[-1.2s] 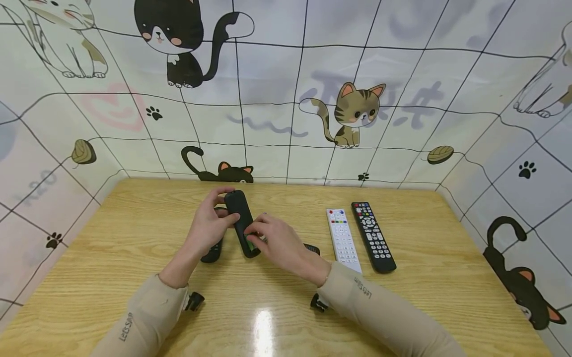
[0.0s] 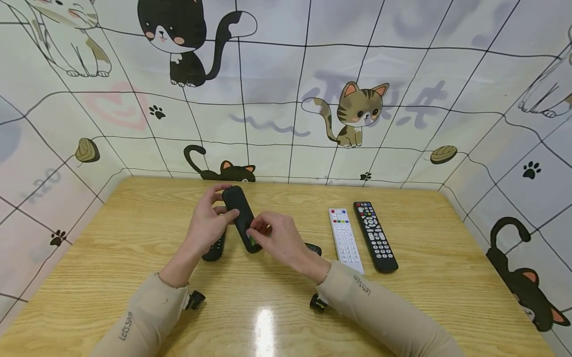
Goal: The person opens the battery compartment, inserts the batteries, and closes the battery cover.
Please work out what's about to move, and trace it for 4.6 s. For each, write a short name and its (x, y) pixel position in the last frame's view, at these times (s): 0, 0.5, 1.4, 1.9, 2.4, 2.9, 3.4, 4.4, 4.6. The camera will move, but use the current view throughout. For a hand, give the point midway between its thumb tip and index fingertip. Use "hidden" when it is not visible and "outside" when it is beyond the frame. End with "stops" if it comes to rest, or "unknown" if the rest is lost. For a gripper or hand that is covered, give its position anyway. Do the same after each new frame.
right hand: (252, 232) (252, 230) (253, 226) (252, 230) (263, 225) (271, 241) (278, 244) (269, 243) (268, 243)

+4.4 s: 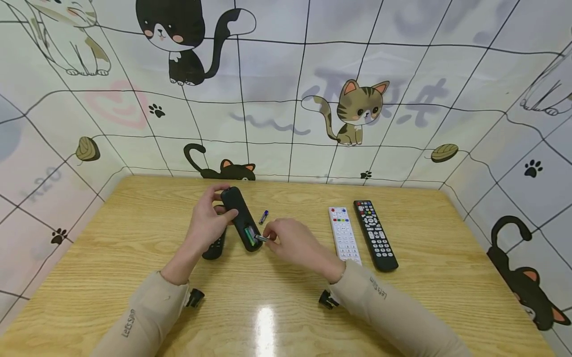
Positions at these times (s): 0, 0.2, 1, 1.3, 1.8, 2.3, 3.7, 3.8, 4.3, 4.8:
black remote with rounded ends: (241, 218) (243, 218) (245, 219) (247, 218) (251, 217) (255, 215) (260, 219) stops
green battery: (249, 236) (252, 236) (255, 238) (257, 237) (260, 236) (265, 234) (267, 239) stops
left hand: (236, 199) (237, 198) (239, 199) (241, 199) (242, 198) (247, 196) (253, 199) stops
right hand: (268, 242) (267, 242) (264, 244) (268, 244) (270, 231) (274, 228) (294, 231) (300, 234) (307, 244) (307, 248)

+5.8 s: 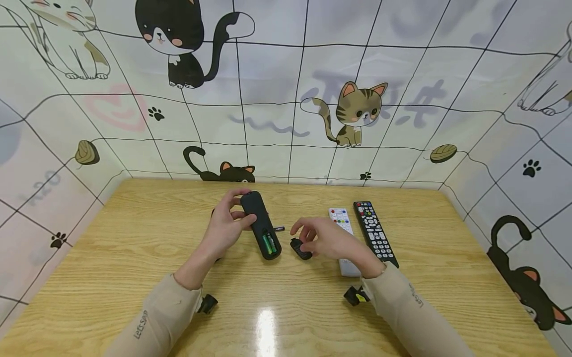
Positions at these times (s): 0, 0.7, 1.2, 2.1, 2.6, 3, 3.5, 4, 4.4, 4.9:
black remote with rounded ends: (261, 224) (266, 227) (270, 229) (272, 229) stops
ribbed black battery cover: (301, 249) (285, 248) stops
left hand: (256, 204) (264, 205) (268, 206) stops
right hand: (299, 243) (286, 243) (281, 245) (281, 246) (282, 235) stops

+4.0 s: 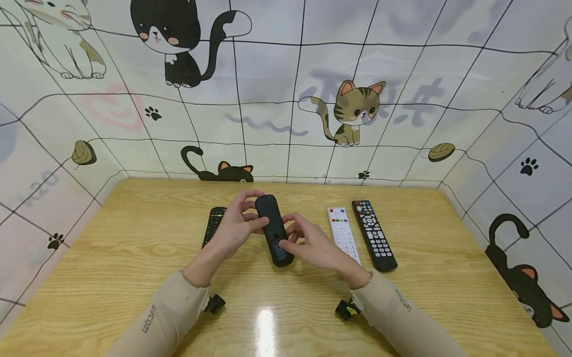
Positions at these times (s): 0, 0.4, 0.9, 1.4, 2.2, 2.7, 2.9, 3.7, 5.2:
black remote with rounded ends: (274, 230) (275, 231) (274, 230) (271, 226) (269, 220) (270, 213) (270, 213) (262, 218) (247, 226)
ribbed black battery cover: (280, 251) (281, 252) (280, 250) (279, 247) (281, 237) hidden hidden hidden hidden
left hand: (270, 207) (270, 207) (270, 207) (265, 204) (261, 200) (266, 199) (266, 199) (261, 201) (256, 207)
right hand: (283, 232) (283, 233) (283, 232) (286, 233) (280, 238) (281, 232) (281, 233) (275, 238) (295, 234)

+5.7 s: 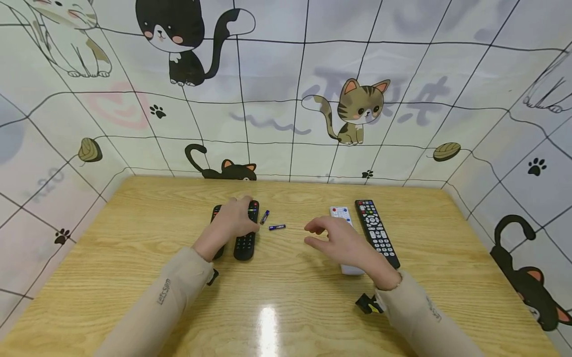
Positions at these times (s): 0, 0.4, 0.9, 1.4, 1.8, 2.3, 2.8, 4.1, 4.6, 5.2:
slim black remote: (217, 212) (217, 212) (217, 212) (217, 212) (217, 212) (218, 238) (219, 232) (256, 221) (272, 226) (277, 221)
left hand: (257, 212) (256, 216) (256, 220) (245, 208) (231, 211) (226, 223) (226, 217) (264, 200) (273, 204) (275, 202)
right hand: (308, 234) (309, 235) (310, 236) (315, 236) (316, 235) (314, 236) (312, 237) (299, 244) (287, 245) (283, 239)

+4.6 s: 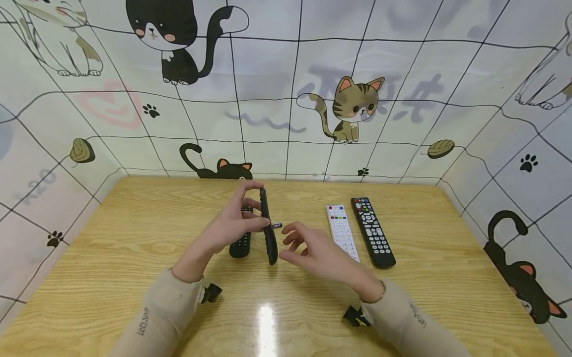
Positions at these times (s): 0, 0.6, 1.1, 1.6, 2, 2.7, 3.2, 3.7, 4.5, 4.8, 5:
slim black remote: (268, 225) (273, 220) (272, 217) (277, 221) (280, 224) (277, 227) (271, 227) (260, 218) (248, 210) (244, 209) (243, 210)
smooth black battery cover: hidden hidden (284, 236) (287, 240) (290, 243) (288, 239) (294, 234) (301, 250) (299, 255) (304, 260) (304, 260)
left hand: (269, 203) (271, 202) (269, 195) (273, 199) (278, 202) (277, 203) (268, 202) (255, 194) (244, 187) stops
right hand: (284, 244) (279, 238) (280, 235) (282, 241) (286, 245) (289, 240) (291, 236) (298, 251) (293, 253) (283, 238) (277, 233)

